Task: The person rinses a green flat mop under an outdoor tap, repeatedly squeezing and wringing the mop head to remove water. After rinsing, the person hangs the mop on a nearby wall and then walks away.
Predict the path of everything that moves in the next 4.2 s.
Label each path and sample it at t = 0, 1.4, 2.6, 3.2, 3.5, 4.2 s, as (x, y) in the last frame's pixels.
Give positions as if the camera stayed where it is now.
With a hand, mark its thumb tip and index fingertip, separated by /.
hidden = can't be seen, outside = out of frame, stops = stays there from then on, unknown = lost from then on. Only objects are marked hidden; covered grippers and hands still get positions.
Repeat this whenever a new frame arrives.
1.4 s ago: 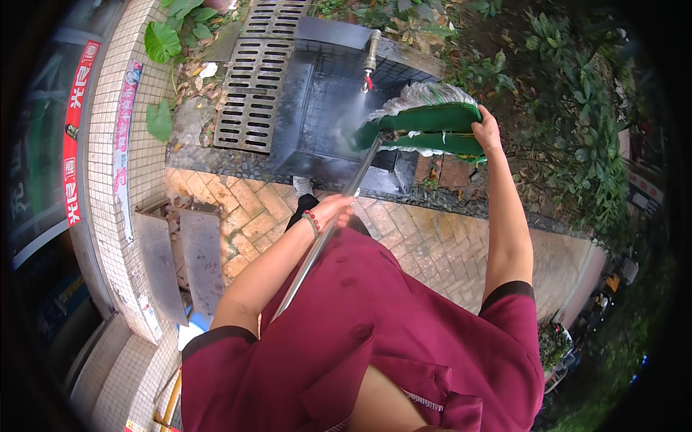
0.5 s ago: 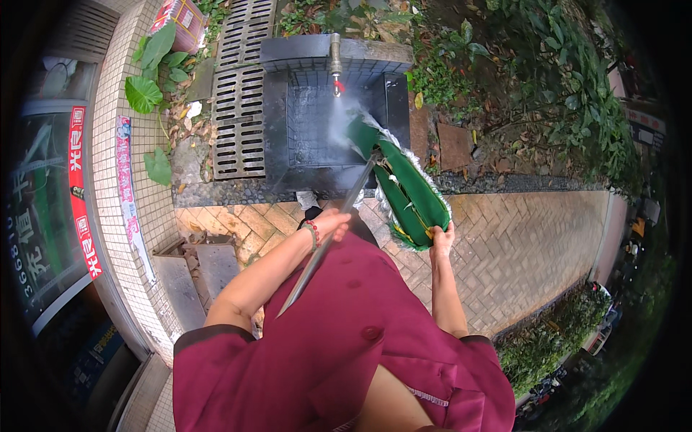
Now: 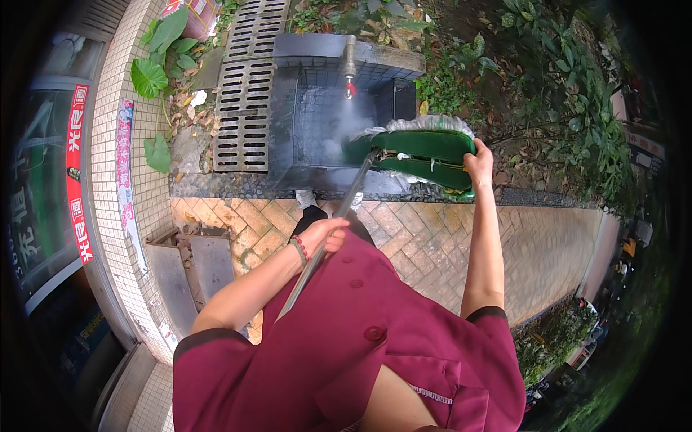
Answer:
green flat mop with metal handle: (382, 151) (391, 162) (312, 151) (292, 158) (278, 172) (403, 130)
left hand: (344, 222)/(343, 226) (354, 218)/(350, 220) (281, 214)/(276, 214) (245, 262)/(244, 260) (238, 297)/(236, 317) (325, 233)/(324, 231)
right hand: (469, 156)/(467, 144) (457, 213)/(457, 202) (244, 199)/(237, 197) (332, 189)/(315, 203) (348, 156)/(335, 152) (488, 133)/(495, 113)

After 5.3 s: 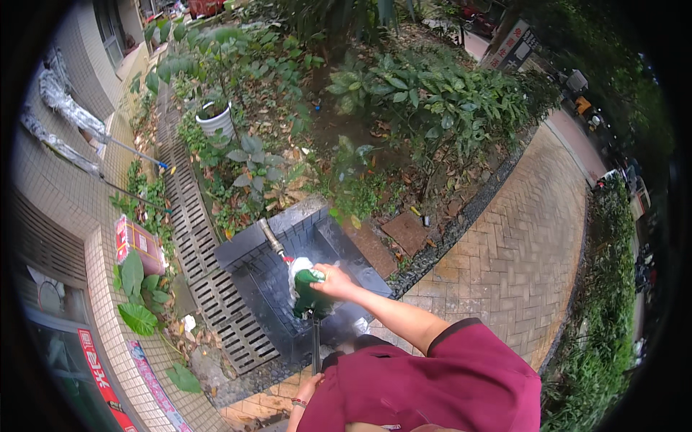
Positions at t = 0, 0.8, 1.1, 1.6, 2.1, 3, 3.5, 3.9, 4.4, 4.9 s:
green flat mop with metal handle: (311, 298) (302, 303) (295, 288) (300, 292) (306, 317) (325, 294) (347, 310) (327, 304) (310, 299) (291, 273)
left hand: (319, 373)/(324, 375) (323, 344)/(324, 346) (319, 337)/(324, 339) (317, 356)/(324, 357) (319, 367)/(322, 369) (355, 345)/(356, 348) (366, 362)/(364, 366) (349, 354)/(346, 358) (331, 345)/(326, 349) (324, 336)/(327, 337)
right hand: (313, 285)/(314, 271) (311, 292)/(301, 284) (304, 275)/(293, 266) (316, 284)/(307, 274) (319, 334)/(308, 324) (357, 283)/(342, 277) (393, 309)/(379, 307) (358, 310)/(345, 311) (330, 307)/(318, 305) (306, 260)/(295, 253)

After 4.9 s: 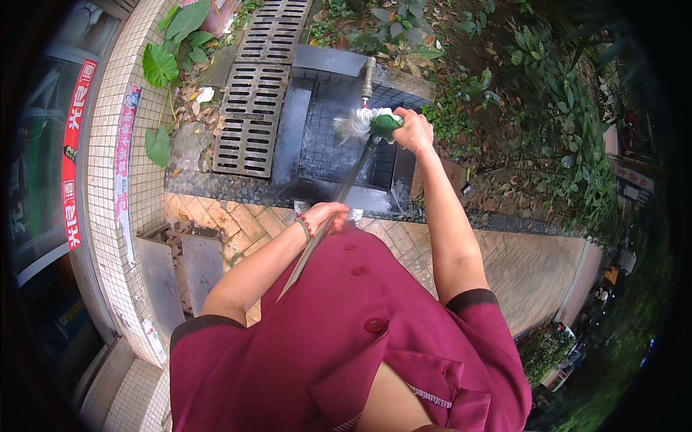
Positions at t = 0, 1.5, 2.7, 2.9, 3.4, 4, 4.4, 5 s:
green flat mop with metal handle: (373, 127) (376, 209) (378, 137) (377, 140) (376, 175) (401, 204) (393, 186) (385, 175)
left hand: (345, 206)/(346, 210) (346, 265)/(344, 265) (343, 213)/(345, 214) (342, 217)/(342, 221) (346, 229)/(346, 234) (364, 268)/(359, 273) (362, 259)/(357, 264) (357, 238)/(356, 242)
right hand: (399, 130)/(393, 115) (396, 247)/(390, 234) (409, 126)/(411, 113) (405, 143)/(408, 130) (397, 208)/(404, 194) (458, 231)/(458, 214) (470, 224)/(474, 209) (436, 176)/(436, 158)

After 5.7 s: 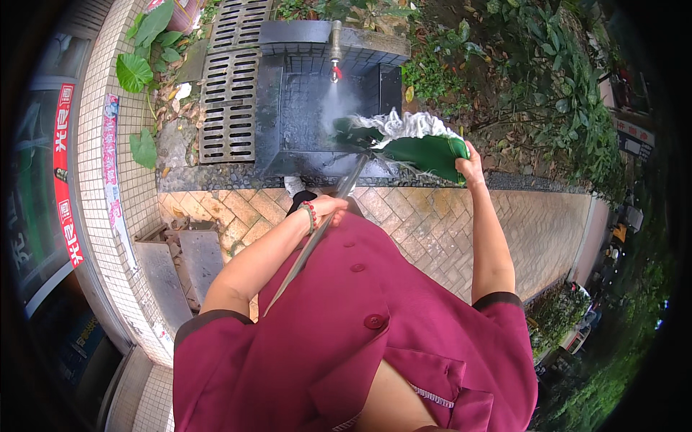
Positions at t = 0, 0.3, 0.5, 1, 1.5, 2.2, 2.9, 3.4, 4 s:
green flat mop with metal handle: (375, 140) (382, 145) (379, 146) (381, 136) (327, 160) (336, 155) (360, 122) (358, 146) (369, 163)
left hand: (347, 203)/(344, 208) (349, 200)/(344, 203) (346, 198)/(341, 202) (335, 206)/(337, 212) (305, 227)/(303, 231) (315, 199)/(310, 201) (341, 182)/(336, 183) (340, 197)/(339, 199) (336, 227)/(333, 230)
right hand: (456, 162)/(454, 145) (440, 204)/(446, 192) (421, 215)/(429, 204) (429, 147)/(427, 128) (297, 197)/(289, 185) (339, 189)/(331, 178) (395, 148)/(378, 142) (390, 176)/(380, 166) (415, 204)/(415, 193)

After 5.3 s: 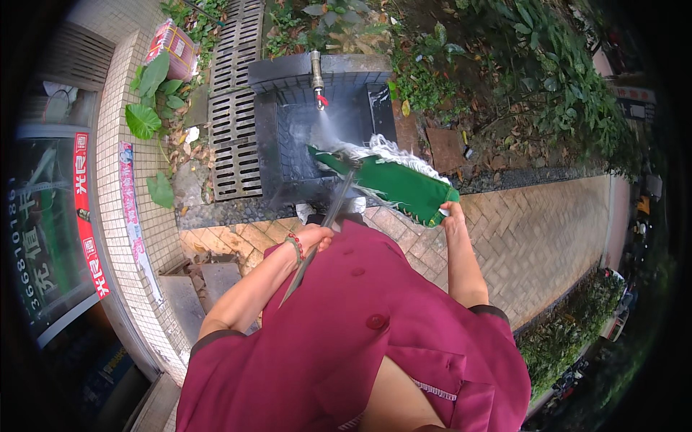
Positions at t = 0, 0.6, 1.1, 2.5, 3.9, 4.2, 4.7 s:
green flat mop with metal handle: (360, 168) (361, 168) (347, 157) (302, 162) (335, 148) (339, 149) (323, 153)
left hand: (333, 233)/(327, 235) (335, 230)/(331, 232) (328, 217)/(323, 218) (299, 250)/(306, 249) (304, 207)/(310, 208) (300, 207)/(305, 209) (297, 222)/(304, 222)
right hand: (441, 205)/(439, 200) (429, 222)/(423, 220) (409, 205)/(405, 205) (272, 209)/(261, 207) (285, 191)/(276, 188) (275, 197)/(272, 192) (266, 200)/(265, 199)

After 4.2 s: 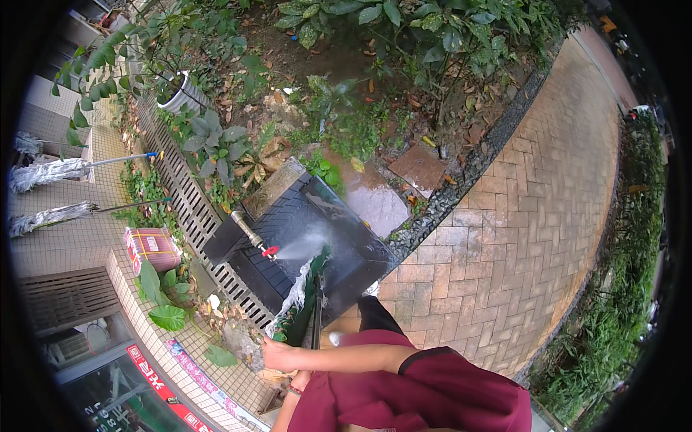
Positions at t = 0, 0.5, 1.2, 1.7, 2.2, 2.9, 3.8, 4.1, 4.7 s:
green flat mop with metal handle: (308, 287) (297, 304) (278, 348) (273, 342) (286, 328) (276, 310) (298, 345) (297, 351) (283, 339)
left hand: (310, 351)/(315, 349) (314, 364)/(320, 359) (302, 398)/(305, 399) (297, 382)/(294, 387) (305, 370)/(305, 373) (306, 358)/(309, 359) (312, 386)/(310, 390) stops
right hand: (282, 363)/(278, 361) (278, 368)/(277, 367) (274, 386)/(267, 386) (275, 377)/(273, 376) (288, 364)/(279, 363) (272, 342)/(259, 342) (304, 383)/(295, 378) (301, 386)/(291, 383) (281, 385)/(279, 384)

